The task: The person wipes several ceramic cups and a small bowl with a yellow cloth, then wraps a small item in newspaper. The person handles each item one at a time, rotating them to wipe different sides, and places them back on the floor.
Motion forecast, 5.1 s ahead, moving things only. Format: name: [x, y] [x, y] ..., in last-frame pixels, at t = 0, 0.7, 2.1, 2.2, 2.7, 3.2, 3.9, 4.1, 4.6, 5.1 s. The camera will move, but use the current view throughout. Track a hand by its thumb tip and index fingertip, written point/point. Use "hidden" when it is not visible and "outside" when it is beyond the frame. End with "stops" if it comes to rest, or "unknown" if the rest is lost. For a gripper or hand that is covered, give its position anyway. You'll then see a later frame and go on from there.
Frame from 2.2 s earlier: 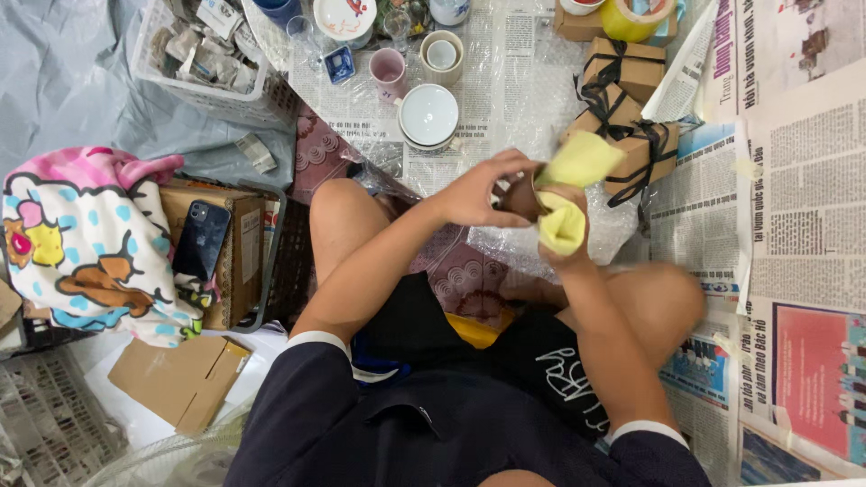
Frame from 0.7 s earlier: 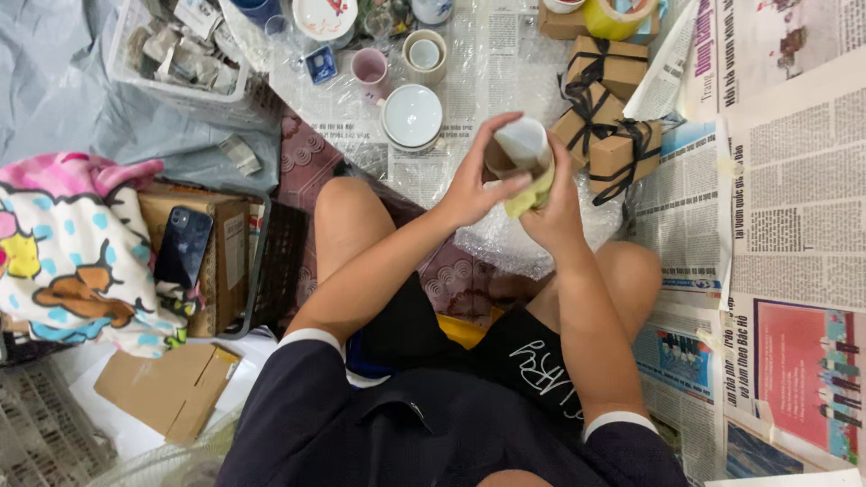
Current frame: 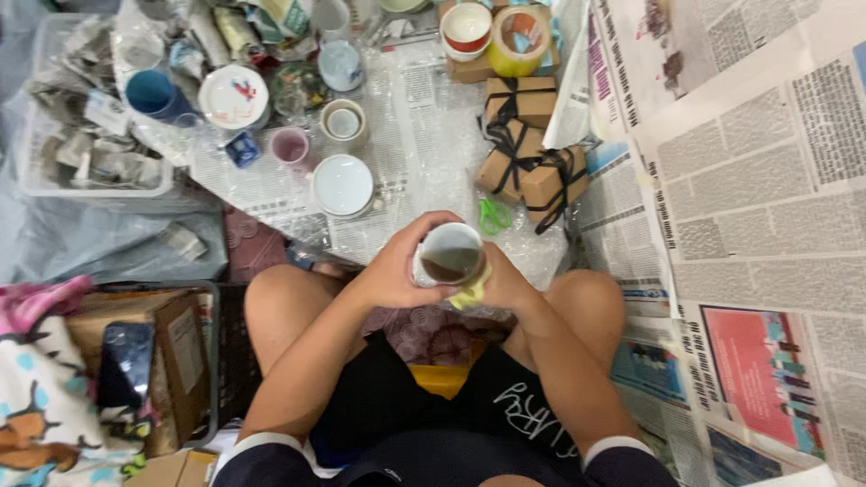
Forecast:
tall brown ceramic cup: [449, 256] [437, 235] [382, 48] [382, 47] [377, 54] stops
yellow cloth: [472, 287] [459, 264] [491, 226] [490, 227] [488, 231] [489, 230] [407, 305] [404, 344] stops
small red and white bowl: [465, 30] [465, 30] [465, 30] [465, 30] [469, 27] [472, 22] [378, 326] [379, 333] [388, 320] [395, 318]
left hand: [453, 293]/[460, 222] [460, 265]/[435, 216] [394, 66]/[393, 6] [391, 66]/[391, 5] [471, 53]/[469, 23] [473, 26]/[468, 11] [350, 315]/[367, 309] [353, 303]/[374, 310] [354, 288]/[391, 302] [365, 288]/[398, 304]
right hand: [445, 291]/[440, 245] [433, 278]/[442, 236] [515, 211]/[482, 199] [511, 214]/[480, 201] [507, 219]/[474, 209] [526, 222]/[479, 211] [424, 300]/[410, 293] [420, 359]/[399, 353] [406, 374]/[397, 352] [397, 373]/[395, 353]

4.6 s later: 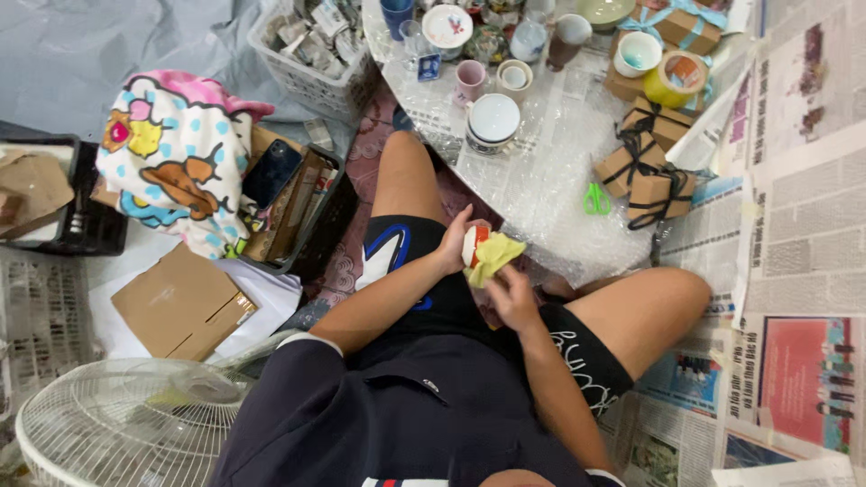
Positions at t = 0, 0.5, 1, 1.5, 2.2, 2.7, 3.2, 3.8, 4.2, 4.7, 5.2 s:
yellow cloth: [495, 256] [491, 262] [499, 259] [520, 257] [486, 265] [576, 250] [513, 235] [538, 250] [579, 255] [508, 249] [501, 251]
small red and white bowl: [476, 245] [481, 249] [491, 250] [508, 246] [488, 243] [476, 240] [471, 245] [482, 251] [476, 235] [484, 255] [490, 253]
left hand: [474, 196]/[496, 221] [480, 203]/[498, 229] [496, 215]/[497, 234] [506, 248]/[518, 233] [474, 209]/[512, 230] [456, 207]/[496, 223] [459, 206]/[494, 218] [467, 213]/[500, 225] [456, 205]/[491, 212] [488, 223]/[507, 236] [496, 227]/[520, 249]
right hand: [484, 278]/[484, 260] [476, 276]/[481, 261] [487, 272]/[491, 254] [499, 268]/[508, 257] [487, 279]/[492, 264] [571, 260]/[553, 259] [542, 258]/[534, 244] [570, 266]/[565, 250] [604, 287]/[608, 268] [503, 271]/[524, 246] [486, 281]/[490, 264]

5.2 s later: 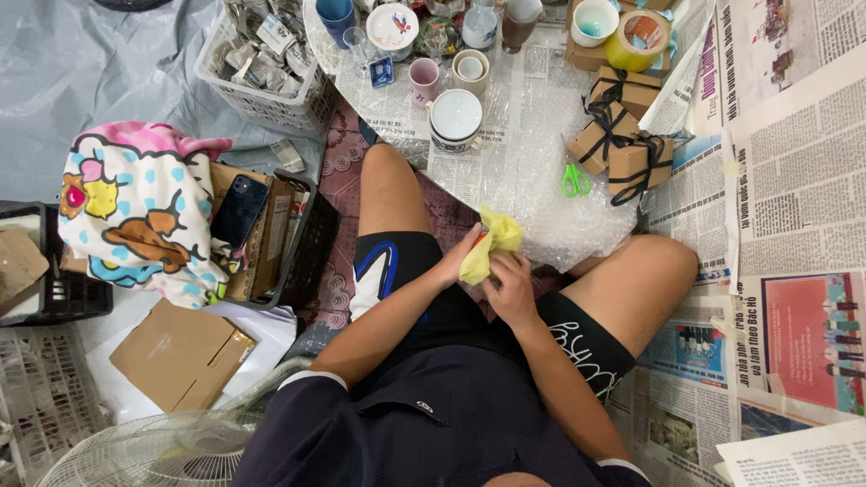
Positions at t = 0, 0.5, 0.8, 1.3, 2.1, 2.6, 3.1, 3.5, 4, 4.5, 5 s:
yellow cloth: [491, 243] [484, 242] [491, 236] [501, 233] [507, 225] [512, 223] [487, 249] [485, 256] [486, 248] [497, 245] [501, 262]
small red and white bowl: [482, 245] [470, 242] [477, 237] [483, 230] [493, 229] [490, 228] [484, 239] [496, 253] [494, 258] [498, 259] [499, 250]
left hand: [483, 220]/[511, 238] [473, 217]/[500, 228] [477, 213]/[505, 223] [490, 242]/[496, 208] [489, 235]/[496, 215] [486, 238]/[496, 210] [478, 226]/[503, 233] [494, 247]/[508, 255] [494, 264]/[505, 252] [494, 283]/[505, 239] [502, 265]/[513, 233]
right hand: [480, 277]/[482, 259] [487, 277]/[482, 265] [490, 272]/[487, 260] [490, 260]/[488, 249] [497, 258]/[496, 247] [497, 253]/[496, 239] [479, 272]/[506, 223] [477, 278]/[501, 227] [492, 265]/[501, 225] [512, 257]/[507, 222] [533, 270]/[522, 223]

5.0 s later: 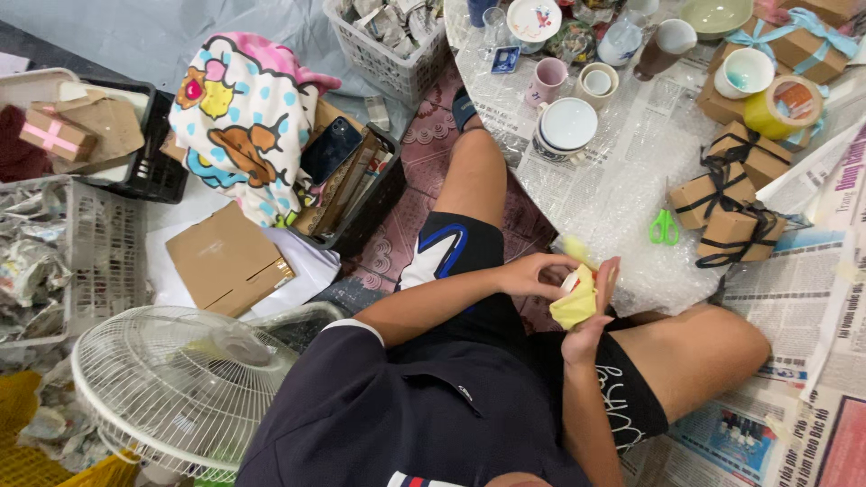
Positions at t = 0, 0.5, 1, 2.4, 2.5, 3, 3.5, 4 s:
yellow cloth: [575, 295] [572, 273] [572, 278] [573, 281] [569, 281] [574, 285] [568, 287] [577, 287]
small red and white bowl: [572, 281] [568, 259] [567, 266] [566, 265] [561, 266] [569, 271] [560, 270] [571, 271]
left hand: [568, 297]/[589, 269] [559, 266]/[582, 257] [556, 276]/[581, 251] [555, 248]/[576, 252] [558, 258]/[577, 256] [558, 281]/[580, 256] [560, 255]/[571, 280] [558, 295]/[582, 257]
right hand: [609, 316]/[609, 264] [556, 296]/[580, 278] [557, 296]/[567, 283] [556, 296]/[565, 283] [553, 299]/[561, 284] [561, 302]/[568, 288] [556, 303]/[561, 291] [559, 300]/[572, 289]

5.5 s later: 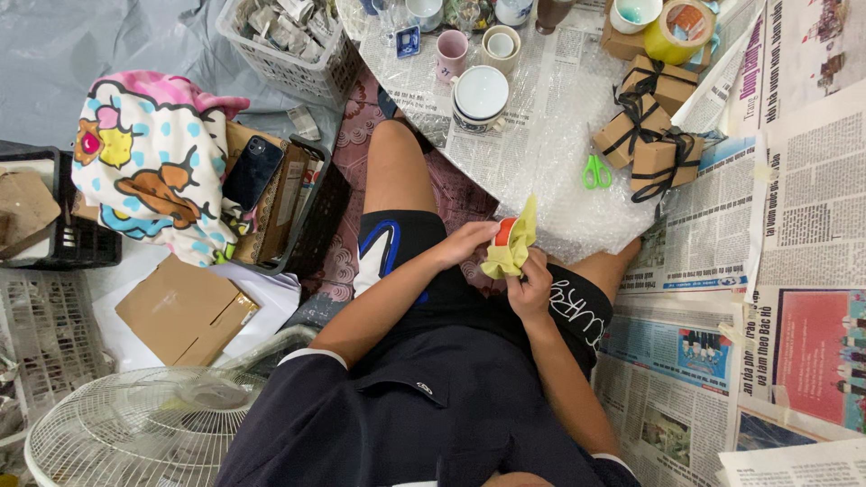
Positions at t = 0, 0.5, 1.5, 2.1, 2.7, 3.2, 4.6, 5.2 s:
left hand: [501, 224]/[515, 235] [500, 255]/[516, 213] [502, 250]/[516, 221] [503, 227]/[520, 222] [496, 243]/[507, 222] [503, 258]/[507, 213] [483, 214]/[507, 226] [499, 229]/[511, 224]
right hand: [504, 262]/[507, 250] [506, 260]/[511, 248] [504, 263]/[509, 252] [506, 263]/[514, 249] [499, 263]/[503, 251] [518, 245]/[515, 235] [508, 249]/[512, 234] [501, 253]/[506, 238]

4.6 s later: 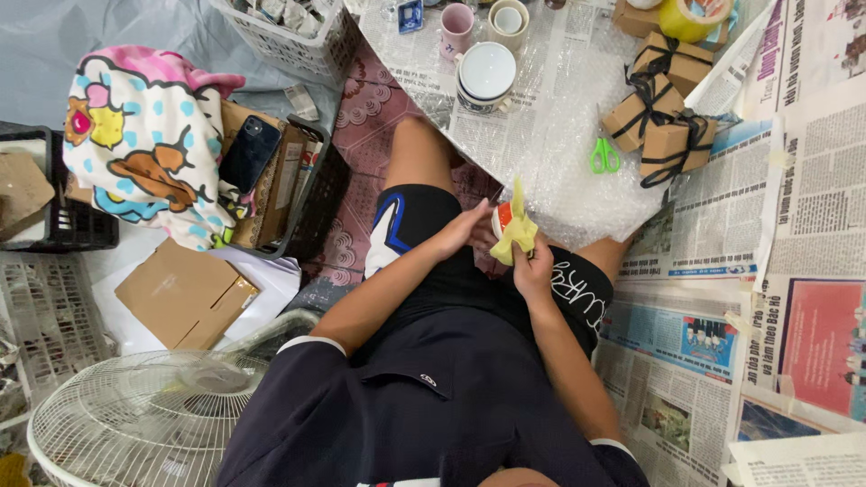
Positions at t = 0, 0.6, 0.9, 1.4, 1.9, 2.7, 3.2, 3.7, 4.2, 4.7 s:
yellow cloth: [516, 229] [512, 234] [516, 236] [510, 238] [512, 238] [521, 251] [529, 232] [518, 232] [546, 222] [558, 232]
small red and white bowl: [502, 218] [505, 215] [506, 218] [503, 220] [502, 221] [444, 54] outside outside outside outside
left hand: [489, 198]/[512, 210] [505, 214]/[517, 208] [508, 238]/[510, 197] [503, 213]/[522, 223] [503, 241]/[511, 200] [448, 90]/[439, 20] unknown
right hand: [513, 234]/[518, 218] [507, 238]/[512, 223] [512, 238]/[516, 222] [508, 245]/[511, 230] [510, 242]/[512, 229] [541, 253]/[539, 241] [549, 233]/[542, 226] [536, 235]/[530, 228] [560, 229]/[553, 217] [571, 238]/[564, 224]

